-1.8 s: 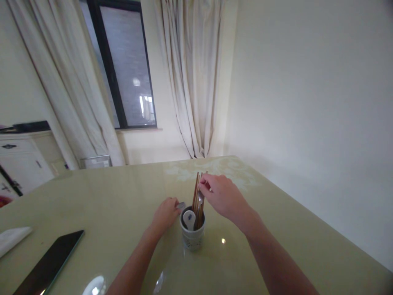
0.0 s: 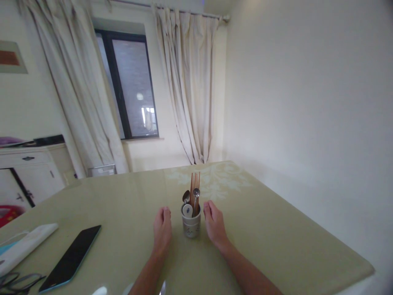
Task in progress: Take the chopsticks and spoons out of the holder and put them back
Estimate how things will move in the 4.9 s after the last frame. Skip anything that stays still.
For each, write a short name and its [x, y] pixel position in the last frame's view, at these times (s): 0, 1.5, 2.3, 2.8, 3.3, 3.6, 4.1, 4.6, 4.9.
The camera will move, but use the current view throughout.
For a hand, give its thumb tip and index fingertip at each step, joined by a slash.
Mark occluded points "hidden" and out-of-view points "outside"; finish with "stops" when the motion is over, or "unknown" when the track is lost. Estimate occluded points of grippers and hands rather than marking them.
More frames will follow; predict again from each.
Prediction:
grey utensil holder: [191, 223] [221, 202] [233, 199] stops
large metal spoon: [186, 199] [218, 183] [229, 179] stops
small round metal spoon: [196, 197] [226, 184] [237, 180] stops
white ceramic spoon: [187, 211] [218, 193] [229, 189] stops
bunch of wooden chopsticks: [195, 190] [226, 177] [237, 175] stops
left hand: [170, 204]/[171, 215] [185, 214]/[174, 224] [194, 231]/[192, 238] [201, 245]/[207, 237] stops
right hand: [205, 202]/[206, 214] [216, 201]/[222, 193] [206, 208]/[210, 193] [179, 249]/[176, 234] stops

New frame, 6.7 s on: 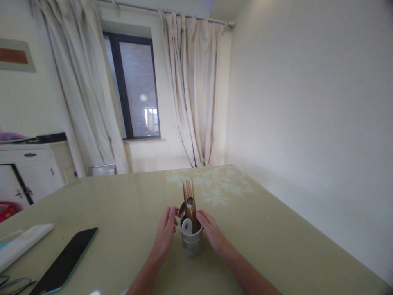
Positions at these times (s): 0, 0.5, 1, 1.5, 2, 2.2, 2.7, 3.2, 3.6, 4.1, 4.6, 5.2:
grey utensil holder: [192, 239] [189, 246] [189, 247] [189, 248] [189, 244] [189, 244] [189, 244] [189, 244] [189, 244] [189, 244] [185, 239] [182, 224]
large metal spoon: [182, 212] [184, 216] [181, 219] [181, 219] [181, 219] [181, 219] [180, 217] [183, 201] [174, 202] [154, 213] stops
small round metal spoon: [191, 207] [192, 213] [191, 209] [191, 209] [191, 209] [191, 209] [191, 209] [191, 209] [191, 209] [191, 208] [180, 195] [177, 198]
bunch of wooden chopsticks: [190, 202] [192, 208] [190, 209] [196, 199] [213, 173] [204, 176] [161, 212] [162, 217] [156, 224] stops
left hand: [176, 207]/[181, 213] [182, 209]/[188, 209] [184, 209]/[188, 212] [184, 209]/[190, 210] [162, 196]/[168, 188] [194, 197]/[193, 185] [165, 208]/[163, 214] [165, 215]/[162, 210] [171, 207]/[175, 205] [151, 216]/[151, 218] [175, 211]/[178, 201] [184, 215]/[182, 208]
right hand: [196, 212]/[191, 219] [204, 202]/[195, 207] [185, 188]/[192, 196] [193, 175]/[194, 185] [229, 159]/[222, 161] [213, 167]/[206, 170] [174, 216]/[172, 205] [189, 182]/[186, 186] [174, 192]/[174, 192] [190, 204]/[191, 208] [179, 186]/[178, 191] [183, 184]/[182, 189]

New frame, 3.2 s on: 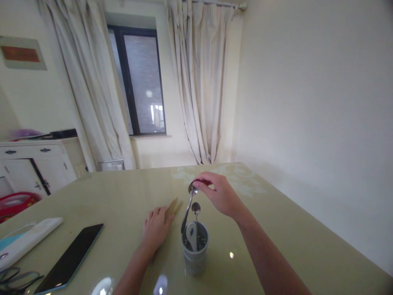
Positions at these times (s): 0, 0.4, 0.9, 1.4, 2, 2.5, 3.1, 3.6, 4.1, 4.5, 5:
grey utensil holder: [195, 252] [195, 252] [195, 252] [190, 245] [187, 227] [190, 230] [189, 236] [189, 236] [189, 236] [189, 236] [190, 231]
large metal spoon: [189, 206] [178, 205] [159, 212] [157, 220] stops
small round metal spoon: [196, 216] [196, 216] [197, 213] [185, 203] [181, 206] [193, 201] [155, 200] [157, 215] [159, 215] [163, 214] [163, 214]
white ceramic spoon: [192, 234] [192, 234] [192, 234] [185, 237] [186, 231] [187, 228] [185, 225] [187, 223] [176, 201] [156, 202] [153, 212]
bunch of wooden chopsticks: [166, 218] [165, 233] stops
left hand: [169, 214]/[167, 208] [176, 208]/[179, 205] [156, 214]/[157, 216] [179, 212]/[183, 202] [189, 217]/[187, 208] [197, 228]/[193, 206] [151, 207]/[155, 210] [151, 217]/[152, 222] [168, 213]/[168, 201] [153, 202]/[154, 203] [149, 214]/[149, 216]
right hand: [195, 182]/[191, 187] [179, 192]/[178, 193] [196, 205]/[197, 209] [184, 187]/[183, 193] [189, 184]/[188, 189] [201, 175]/[199, 180] [181, 216]/[180, 211] [188, 211]/[188, 214] [188, 193]/[187, 196] [186, 197]/[184, 192] [185, 246]/[190, 215]

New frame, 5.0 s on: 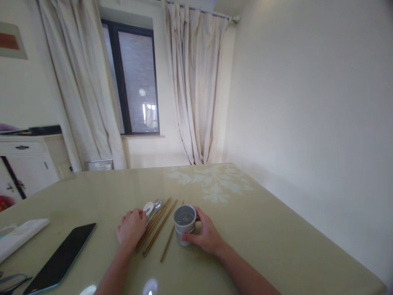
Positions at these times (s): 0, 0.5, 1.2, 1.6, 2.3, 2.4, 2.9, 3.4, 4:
grey utensil holder: [185, 225] [198, 210] [197, 212] [197, 211] [197, 212] [197, 212] [196, 213] [196, 213] [197, 217]
white ceramic spoon: [147, 210] [159, 210] stops
left hand: [143, 212]/[143, 215] [154, 213]/[155, 211] [156, 214]/[156, 217] [150, 212]/[152, 216] [154, 214]/[155, 215] [153, 213]/[154, 217] [153, 208]/[153, 214] [156, 211]/[153, 218] [159, 212]/[158, 214]
right hand: [180, 239]/[185, 211] [194, 217]/[199, 202] [191, 219]/[197, 203] [191, 219]/[197, 203] [191, 219]/[196, 203] [191, 219]/[196, 203] [191, 220]/[196, 204] [190, 221]/[196, 203] [190, 232]/[195, 205]

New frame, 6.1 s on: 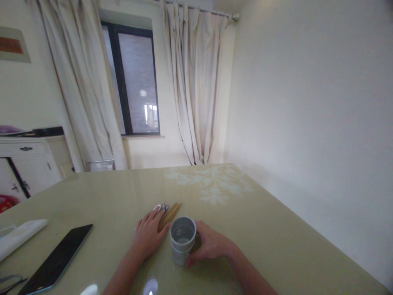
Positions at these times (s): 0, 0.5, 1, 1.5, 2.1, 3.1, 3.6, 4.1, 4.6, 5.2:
bunch of wooden chopsticks: [169, 217] [176, 215] [177, 214] [161, 225] stops
dark wooden chopstick: hidden hidden hidden [197, 177] [189, 207] [188, 212] stops
dark wooden chopstick: hidden hidden hidden hidden hidden [184, 177] [193, 197] [191, 212] stops
light wooden chopstick: hidden hidden hidden hidden hidden hidden hidden hidden [177, 186] [194, 202]
left hand: [165, 223]/[164, 210] [171, 224]/[173, 224] [174, 228]/[176, 230] [188, 190]/[185, 195] [176, 217]/[176, 217] [183, 182]/[180, 184] [172, 211]/[173, 212] [173, 223]/[173, 221] [181, 185]/[179, 189] [170, 211]/[172, 213]
right hand: [185, 273]/[177, 234] [196, 275]/[184, 233] [205, 240]/[195, 210] [193, 178]/[190, 180] [186, 195]/[189, 202] [186, 175]/[184, 182] [199, 170]/[199, 179] [189, 188]/[192, 200] [191, 173]/[189, 180] [196, 181]/[197, 189]

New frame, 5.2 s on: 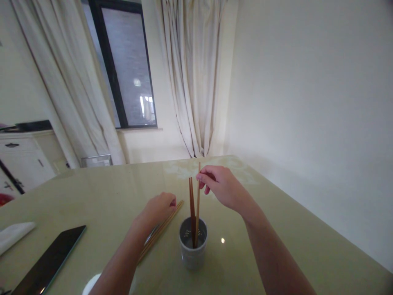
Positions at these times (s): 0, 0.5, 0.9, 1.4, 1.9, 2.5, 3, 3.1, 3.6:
light wooden chopstick: [198, 202] [197, 212] stops
light wooden chopstick: hidden hidden hidden [185, 183] [200, 203] [198, 212] stops
light wooden chopstick: hidden hidden hidden hidden hidden [169, 219] [183, 193] [189, 192] [201, 207]
left hand: [171, 207]/[173, 209] [170, 220]/[170, 217] [172, 221]/[172, 220] [186, 187]/[182, 188] [170, 214]/[171, 215] [170, 214]/[169, 216] [188, 189]/[184, 193] [185, 185]/[183, 194] [166, 215]/[168, 215]
right hand: [199, 176]/[201, 186] [195, 184]/[198, 199] [197, 184]/[198, 197] [190, 169]/[188, 178] [201, 177]/[203, 190] [198, 184]/[202, 199] [193, 169]/[191, 177] [199, 166]/[197, 177] [199, 181]/[203, 196]

